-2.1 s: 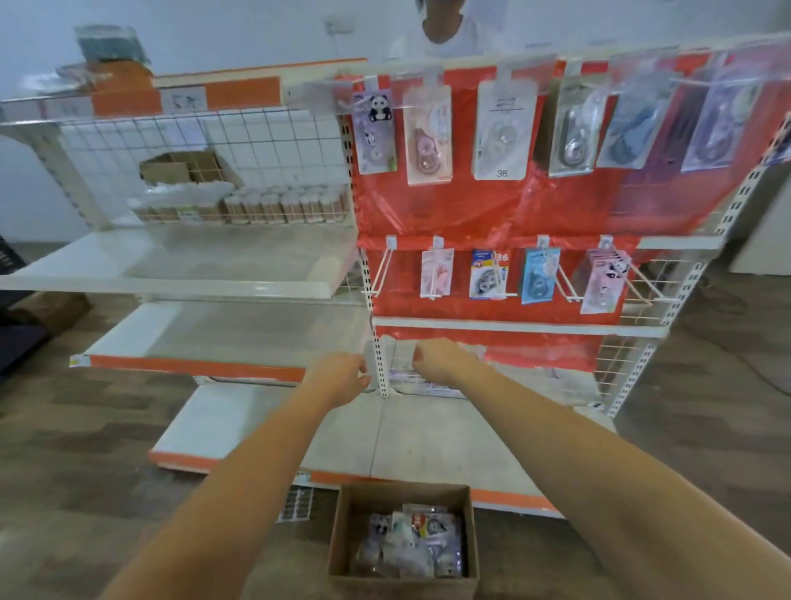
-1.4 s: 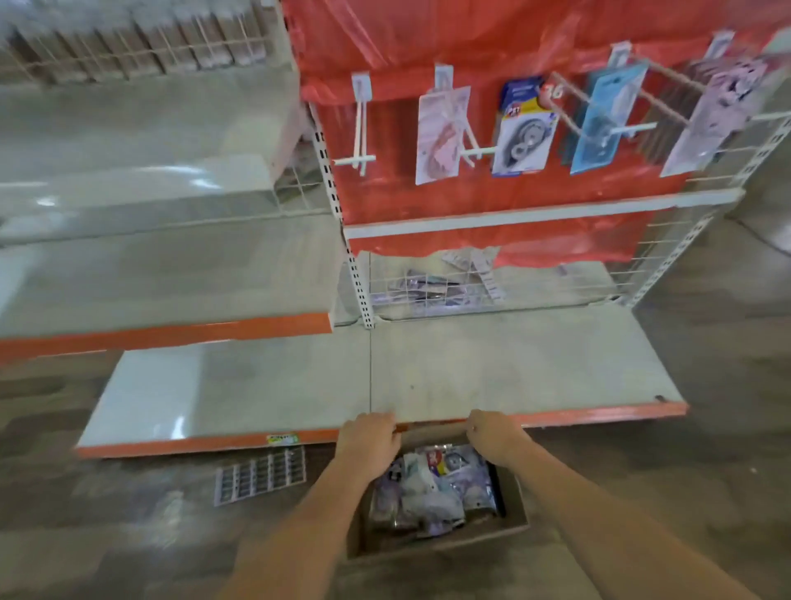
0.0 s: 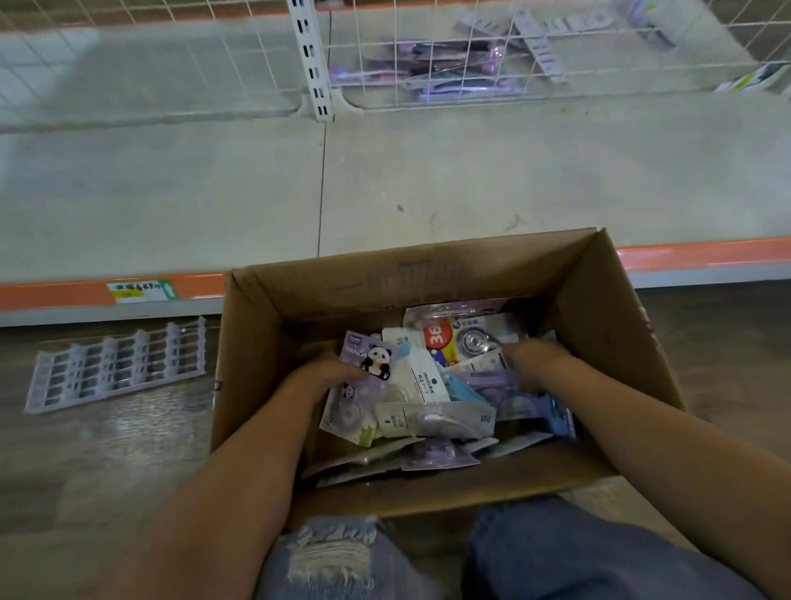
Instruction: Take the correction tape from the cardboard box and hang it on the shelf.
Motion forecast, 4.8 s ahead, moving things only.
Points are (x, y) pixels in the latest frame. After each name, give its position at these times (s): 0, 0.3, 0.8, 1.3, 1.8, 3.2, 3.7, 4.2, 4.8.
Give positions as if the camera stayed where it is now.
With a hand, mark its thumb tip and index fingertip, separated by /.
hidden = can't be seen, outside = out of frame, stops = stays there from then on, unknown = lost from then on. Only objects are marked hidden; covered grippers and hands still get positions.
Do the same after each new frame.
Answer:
purple panda correction tape pack: (358, 387) (383, 380) (389, 360) (392, 363) (391, 389) hidden hidden hidden hidden
lavender correction tape pack: (489, 384) (477, 347) (465, 338) (454, 337) (493, 368) hidden hidden hidden hidden
left hand: (368, 380)/(360, 370) (396, 370)/(393, 365) (389, 366)/(388, 344) (390, 366)/(392, 352) (392, 372)/(394, 370) unknown
right hand: (511, 374)/(508, 357) (466, 335)/(471, 325) (485, 334)/(488, 331) (448, 359)/(451, 352) (519, 345)/(518, 358) unknown

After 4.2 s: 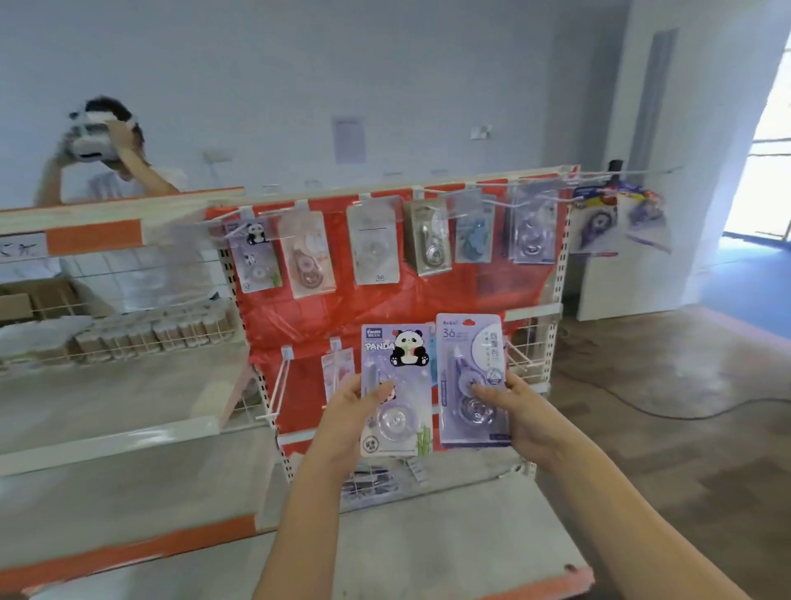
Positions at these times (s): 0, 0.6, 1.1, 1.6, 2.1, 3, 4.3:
purple panda correction tape pack: (397, 390) (544, 336) (550, 279) (546, 267) (533, 267) (492, 286) (342, 366)
lavender correction tape pack: (472, 380) (662, 315) (630, 241) (619, 211) (606, 219) (551, 216) hidden
left hand: (400, 384)/(395, 375) (548, 332)/(544, 325) (561, 271)/(546, 268) (555, 259)/(543, 259) (536, 263)/(529, 258) (497, 280)/(487, 280) (345, 365)/(331, 362)
right hand: (465, 393)/(458, 372) (636, 347)/(612, 335) (610, 273)/(602, 264) (594, 241)/(585, 231) (582, 246)/(578, 236) (536, 228)/(534, 239) (380, 353)/(371, 353)

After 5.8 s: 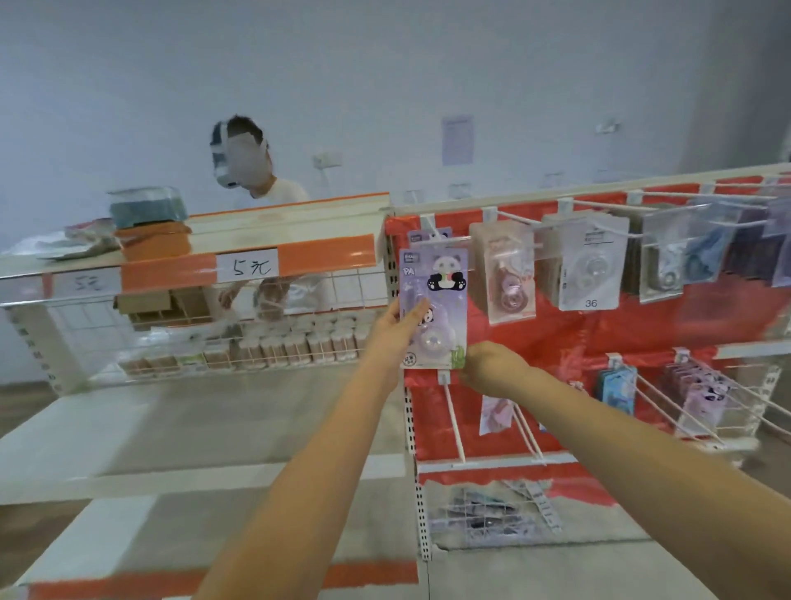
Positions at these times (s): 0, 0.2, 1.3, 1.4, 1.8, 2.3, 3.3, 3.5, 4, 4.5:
purple panda correction tape pack: (434, 308) (438, 302) (440, 295) (437, 292) (435, 279) (437, 270) (437, 270) (437, 270) hidden hidden
left hand: (428, 299)/(420, 293) (432, 291)/(423, 286) (435, 288)/(430, 302) (436, 279)/(429, 298) (425, 272)/(425, 279) (435, 319)/(424, 330) (543, 554)/(527, 539) (546, 595)/(540, 591) outside outside
right hand: (462, 369)/(466, 374) (474, 371)/(469, 376) (494, 381)/(493, 381) (496, 379)/(493, 378) (512, 382)/(509, 383) (540, 383)/(536, 385) (639, 559)/(630, 546) outside/(636, 593) outside outside

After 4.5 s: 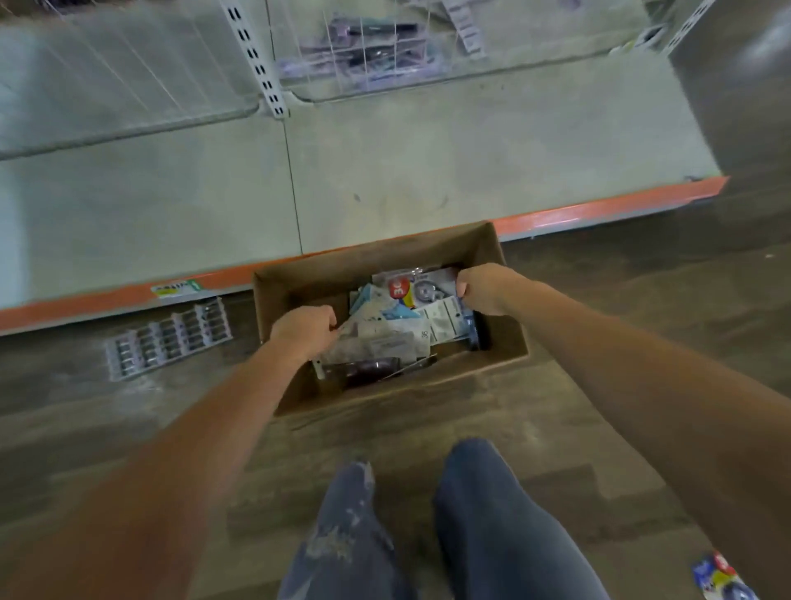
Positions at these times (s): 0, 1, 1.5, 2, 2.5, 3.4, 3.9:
white correction tape pack marked 36: hidden (371, 338) (363, 314) (362, 311) (361, 319) (378, 325) (385, 322)
pink correction tape pack: (442, 320) (442, 320) (442, 313) (425, 304) (425, 327) (440, 308) (446, 310)
left hand: (340, 325)/(333, 322) (342, 340)/(333, 331) (356, 311)/(356, 305) (347, 308)/(351, 297) (359, 318)/(357, 307) (369, 343)/(372, 332) (382, 338)/(383, 327)
right hand: (465, 288)/(460, 283) (446, 328)/(441, 308) (435, 304)/(431, 291) (419, 277)/(418, 269) (409, 304)/(410, 297) (417, 308)/(461, 294) (418, 304)/(445, 294)

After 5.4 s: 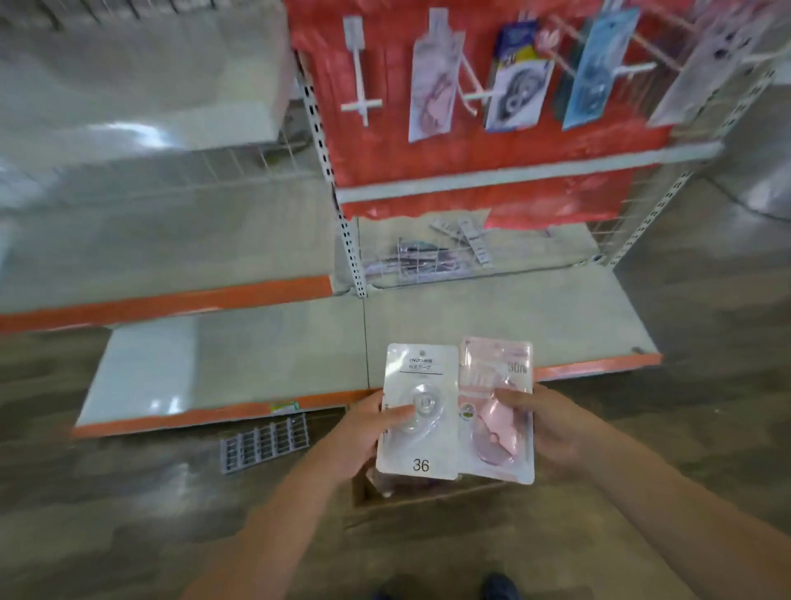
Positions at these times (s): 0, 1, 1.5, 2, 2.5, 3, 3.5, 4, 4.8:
white correction tape pack marked 36: (419, 411) (389, 244) (417, 235) (402, 242) (406, 240) (415, 290) (409, 227) outside outside
pink correction tape pack: (497, 409) (503, 204) (484, 177) (461, 134) (444, 108) (441, 88) stops
left hand: (427, 411)/(427, 400) (395, 218)/(386, 226) (428, 206)/(416, 220) (414, 221)/(402, 226) (407, 222)/(399, 225) (419, 272)/(407, 283) (418, 203)/(397, 212) outside outside
right hand: (485, 392)/(475, 387) (511, 192)/(507, 192) (495, 163)/(490, 164) (465, 106)/(464, 133) (450, 103)/(453, 119) (474, 229)/(479, 231) (547, 137)/(537, 142) outside outside

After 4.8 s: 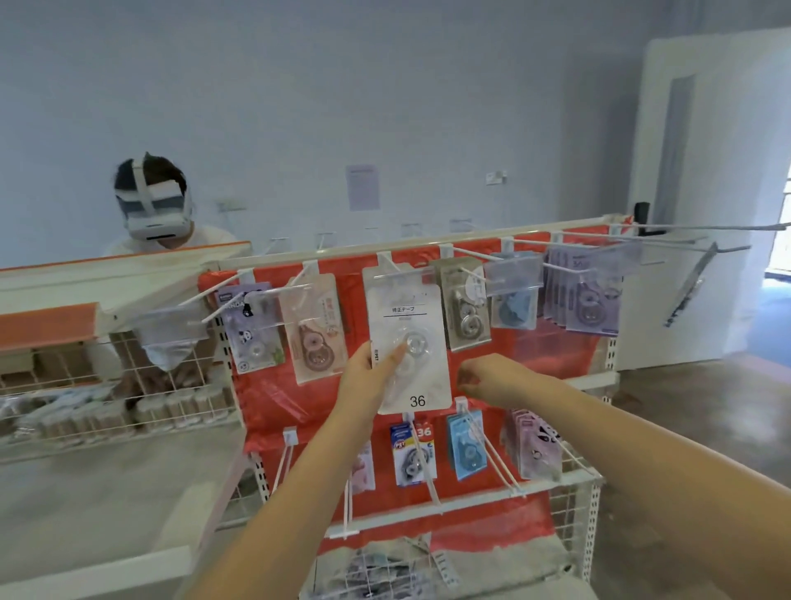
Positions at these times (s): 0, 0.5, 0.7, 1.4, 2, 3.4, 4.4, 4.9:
white correction tape pack marked 36: (410, 349) (399, 324) (400, 323) (404, 320) (404, 320) hidden hidden hidden
left hand: (402, 343)/(399, 342) (394, 317)/(385, 331) (400, 315)/(392, 337) (314, 441)/(313, 438) outside outside outside outside
right hand: (458, 383)/(458, 379) (467, 396)/(466, 396) (474, 399)/(472, 401) (414, 420)/(416, 411) outside outside outside outside

